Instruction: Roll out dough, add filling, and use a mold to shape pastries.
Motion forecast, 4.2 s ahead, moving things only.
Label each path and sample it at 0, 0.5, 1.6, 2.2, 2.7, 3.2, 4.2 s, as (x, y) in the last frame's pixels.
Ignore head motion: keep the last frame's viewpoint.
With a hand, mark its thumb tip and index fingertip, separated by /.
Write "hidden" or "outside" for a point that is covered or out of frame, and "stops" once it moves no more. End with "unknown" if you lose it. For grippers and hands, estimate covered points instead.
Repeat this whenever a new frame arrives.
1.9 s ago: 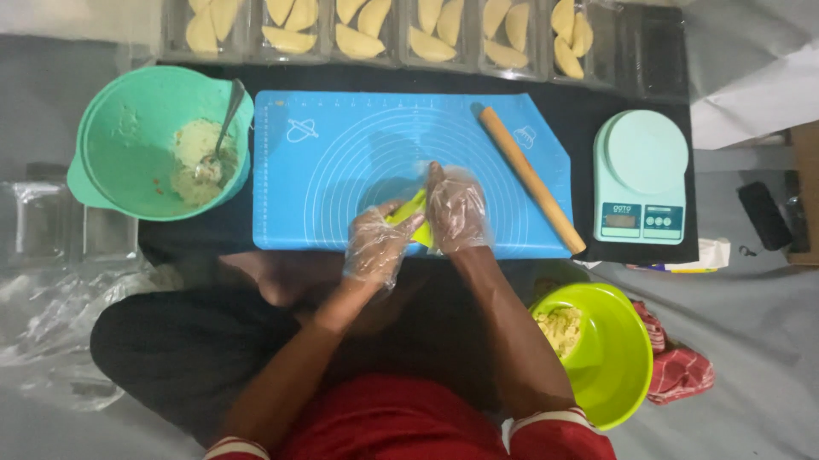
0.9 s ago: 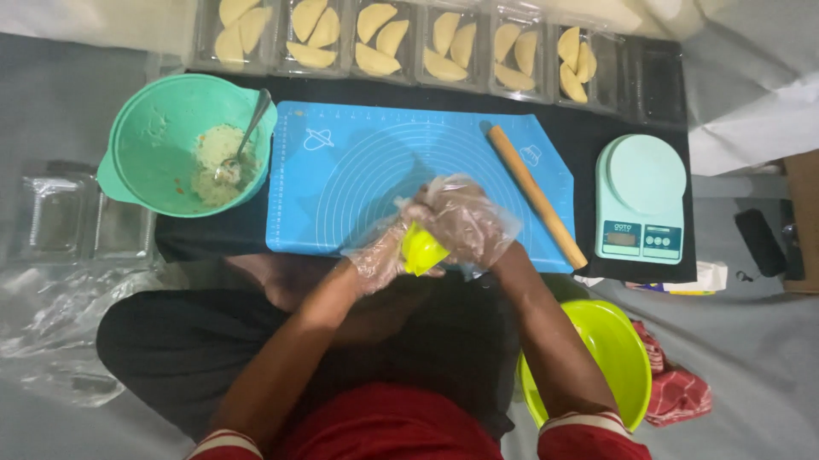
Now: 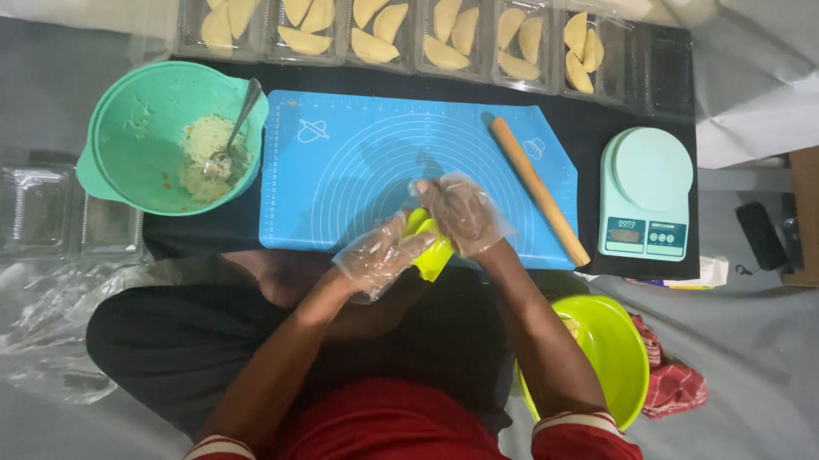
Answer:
lime green pastry mold: (429, 243) (436, 220) (441, 188) (436, 184) (434, 173) (420, 172) (382, 148)
half-moon pastry: hidden hidden (426, 192) (426, 188) (440, 185) (684, 43) (667, 59)
left hand: (424, 237)/(429, 230) (434, 205)/(428, 199) (394, 178)/(412, 180) (401, 188)/(404, 190) (409, 170)/(399, 175) (412, 195)/(393, 185) (361, 161)/(351, 157)
right hand: (416, 193)/(422, 212) (416, 163)/(424, 158) (491, 173)/(489, 157) (418, 184)/(426, 171) (432, 179)/(447, 174) (691, 28)/(694, 32) (641, 116)/(653, 100)

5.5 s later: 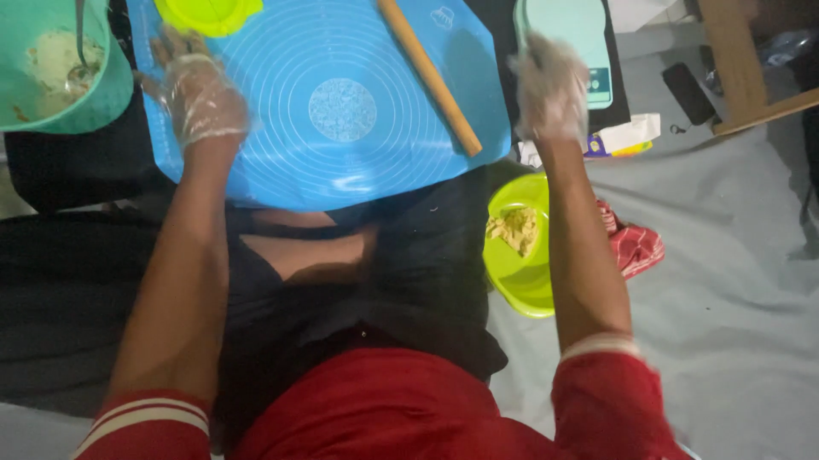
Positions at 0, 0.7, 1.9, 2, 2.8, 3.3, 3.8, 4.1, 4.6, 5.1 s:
wooden rolling pin: (431, 77) (431, 77) (431, 77) (431, 77) (308, 88) (301, 97) stops
blue silicone baking mat: (330, 89) (322, 89) (288, 47) (284, 46) (338, 80) stops
large lump of dough: (514, 229) (514, 229) (514, 229) (514, 229) (511, 234) (520, 226) (530, 218) (530, 228) (523, 236) (518, 251)
left hand: (236, 89)/(189, 29) (252, 86)/(183, 17) (180, 13)/outside (208, 32)/outside (363, 81)/(373, 25) (530, 223)/(534, 218) (522, 230)/(517, 222) (527, 229)/(522, 231) (531, 230)/(517, 233) (505, 240)/(506, 244)
right hand: (529, 60)/(528, 40) (425, 15)/(443, 10) (571, 65)/(564, 52) (574, 154)/(563, 157) (519, 234)/(528, 229) (547, 218)/(543, 215) (531, 220)/(533, 210) (530, 231)/(528, 239) (529, 259)/(530, 259) (585, 201)/(589, 198)

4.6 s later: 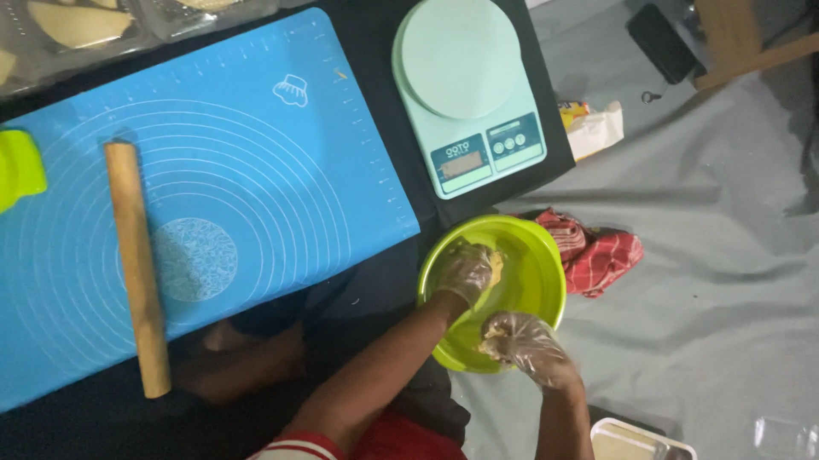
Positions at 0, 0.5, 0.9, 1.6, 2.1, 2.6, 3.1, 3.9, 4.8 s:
small dough piece: (493, 340) hidden hidden hidden hidden hidden (498, 69) (477, 64) (477, 64)
left hand: (493, 257)/(480, 258) (471, 260)/(473, 263) (479, 260)/(475, 259) (487, 259)/(477, 253) (493, 269)/(480, 257) (493, 278)/(477, 264) (493, 267)/(478, 266) (474, 269)/(473, 260) (497, 271)/(486, 255)
right hand: (485, 330)/(487, 325) (538, 256)/(541, 255) (510, 195)/(508, 179) (501, 193)/(494, 172) (511, 289)/(499, 300) (526, 266)/(530, 252) (485, 43)/(493, 42) (516, 298)/(529, 276) (506, 270)/(514, 253)

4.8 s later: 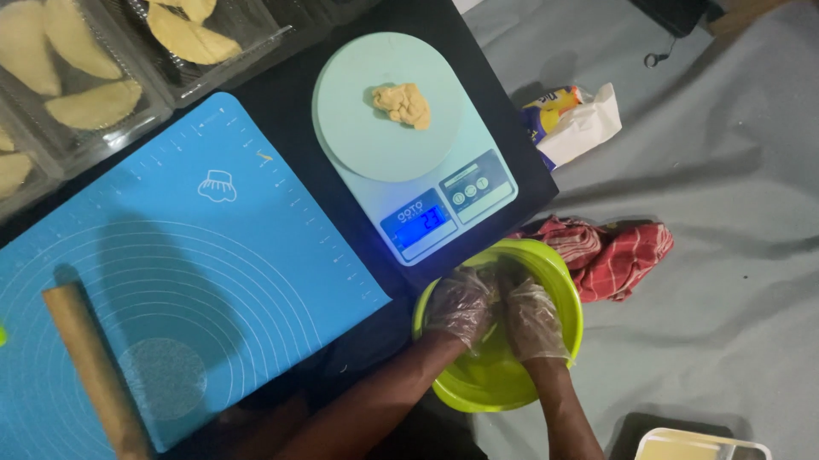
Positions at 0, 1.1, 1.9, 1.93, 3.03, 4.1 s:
wooden rolling pin: (97, 374) (97, 374) (97, 374) (97, 374) (108, 392) (318, 239)
left hand: (498, 295)/(484, 277) (490, 282)/(485, 281) (494, 280)/(483, 283) (495, 281)/(483, 284) (189, 437)/(124, 405) (326, 245)/(279, 209)
right hand: (503, 296)/(511, 275) (502, 296)/(510, 307) (495, 298)/(502, 305) (496, 298)/(503, 305) (418, 123)/(444, 103) (400, 264)/(410, 244)

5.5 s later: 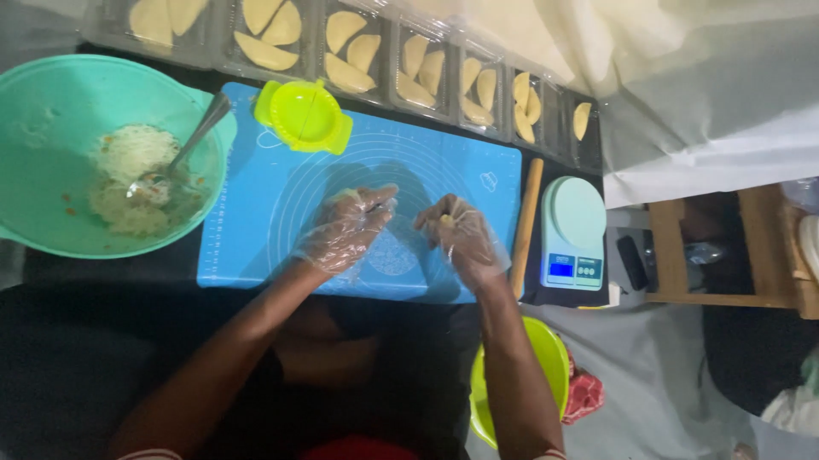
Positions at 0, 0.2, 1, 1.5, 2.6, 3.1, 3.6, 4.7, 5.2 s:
small dough piece: (447, 222) (432, 210) hidden hidden hidden (404, 218) (393, 228) (399, 218) hidden
left hand: (391, 206)/(391, 187) (388, 205)/(394, 188) (380, 202)/(377, 186) (384, 213)/(389, 203) (429, 238)/(417, 218) (402, 222)/(395, 208) (390, 211)/(386, 225) (374, 217)/(368, 210) (369, 220)/(363, 227)
right hand: (424, 223)/(416, 217) (412, 204)/(410, 200) (403, 206)/(406, 201) (394, 214)/(391, 211) (426, 185)/(401, 194) (398, 220)/(402, 191) (380, 234)/(395, 200) (407, 196)/(415, 159) (359, 157)/(408, 98)

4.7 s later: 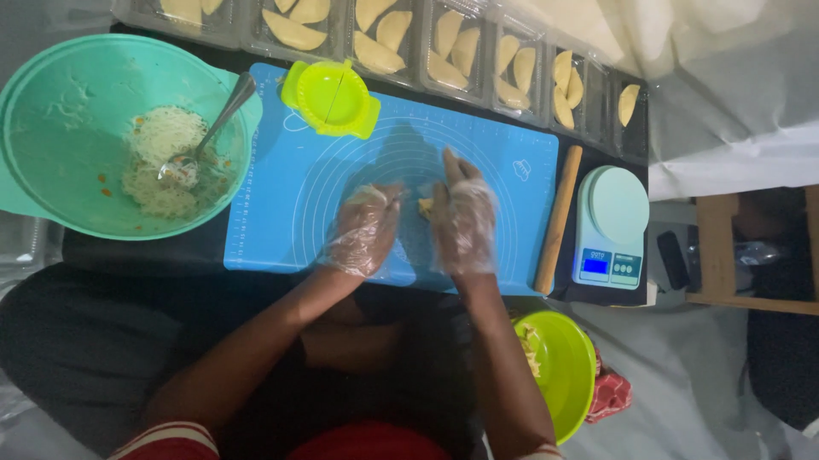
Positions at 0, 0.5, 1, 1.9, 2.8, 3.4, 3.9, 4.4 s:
left hand: (400, 207)/(394, 199) (396, 210)/(389, 216) (390, 240)/(388, 239) (392, 211)/(392, 202) (401, 192)/(392, 188) (427, 206)/(421, 195) (413, 218)/(410, 213) (400, 239)/(407, 217)
right hand: (435, 186)/(445, 148) (387, 145)/(439, 83) (399, 100)/(474, 60) (375, 155)/(441, 89) (428, 191)/(429, 181) (423, 211)/(429, 198) (410, 204)/(411, 189) (480, 167)/(458, 187)

